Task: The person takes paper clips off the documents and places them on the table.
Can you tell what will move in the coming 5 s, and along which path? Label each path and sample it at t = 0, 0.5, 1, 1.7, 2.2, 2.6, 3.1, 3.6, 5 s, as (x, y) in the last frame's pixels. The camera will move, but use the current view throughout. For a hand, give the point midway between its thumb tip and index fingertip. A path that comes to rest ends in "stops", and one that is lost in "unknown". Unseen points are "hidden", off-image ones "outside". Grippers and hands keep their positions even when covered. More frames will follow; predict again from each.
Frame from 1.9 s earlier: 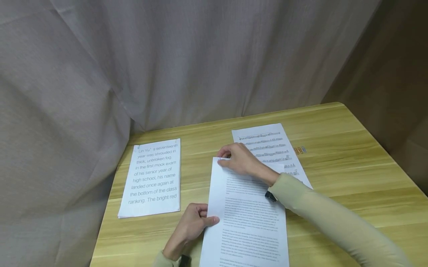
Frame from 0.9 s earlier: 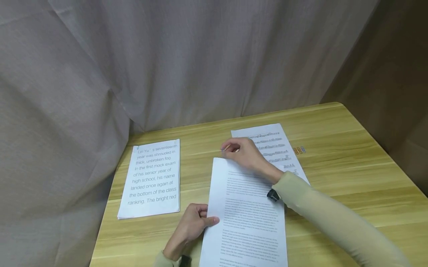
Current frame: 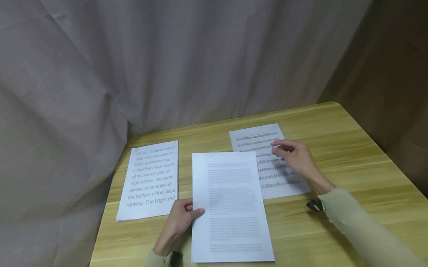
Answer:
small-print text document: (229, 203) (217, 193) (207, 181) (204, 172) (209, 171) stops
pale blue paper clip: (273, 146) (302, 150) stops
left hand: (212, 206) (200, 197) (190, 184) (189, 175) (192, 172) (194, 173) (191, 175) (188, 175) (146, 178)
right hand: (278, 147) (308, 147) (312, 146) (310, 146) (311, 143) (313, 142) (315, 145) (312, 148) (243, 191)

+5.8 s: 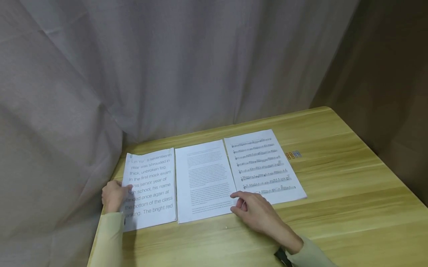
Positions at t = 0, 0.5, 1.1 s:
large-print text document: (149, 188) (148, 188) (134, 188)
yellow paper clip: (171, 151) (172, 152) (159, 142)
green paper clip: (131, 156) (130, 151) (104, 145)
left hand: (135, 187) (133, 183) (114, 187)

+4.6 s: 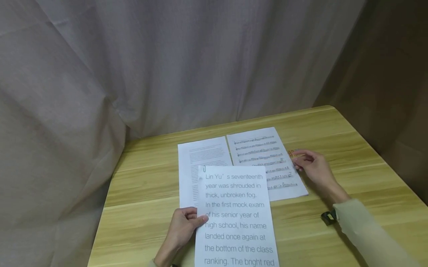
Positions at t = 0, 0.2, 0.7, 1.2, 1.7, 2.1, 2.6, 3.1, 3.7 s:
yellow paper clip: (292, 156) (297, 154) (306, 152) stops
green paper clip: (204, 168) (204, 168) (204, 168) (204, 168) (206, 168) (206, 168) (206, 168) (208, 167) (214, 169)
right hand: (299, 156) (305, 153) (310, 149) (310, 148) (310, 147) (310, 147) (310, 147) (304, 137) (252, 156)

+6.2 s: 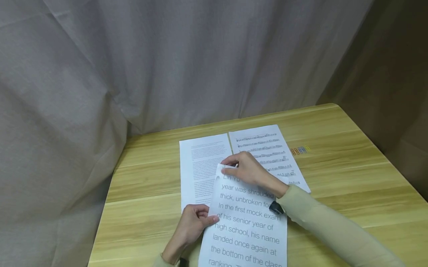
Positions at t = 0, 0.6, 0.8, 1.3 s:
large-print text document: (245, 220) (244, 220) (242, 222) (229, 214)
green paper clip: (224, 166) (226, 161) (231, 156) (255, 151)
left hand: (226, 216) (225, 215) (222, 216) (209, 208)
right hand: (228, 167) (233, 161) (237, 157) (261, 151)

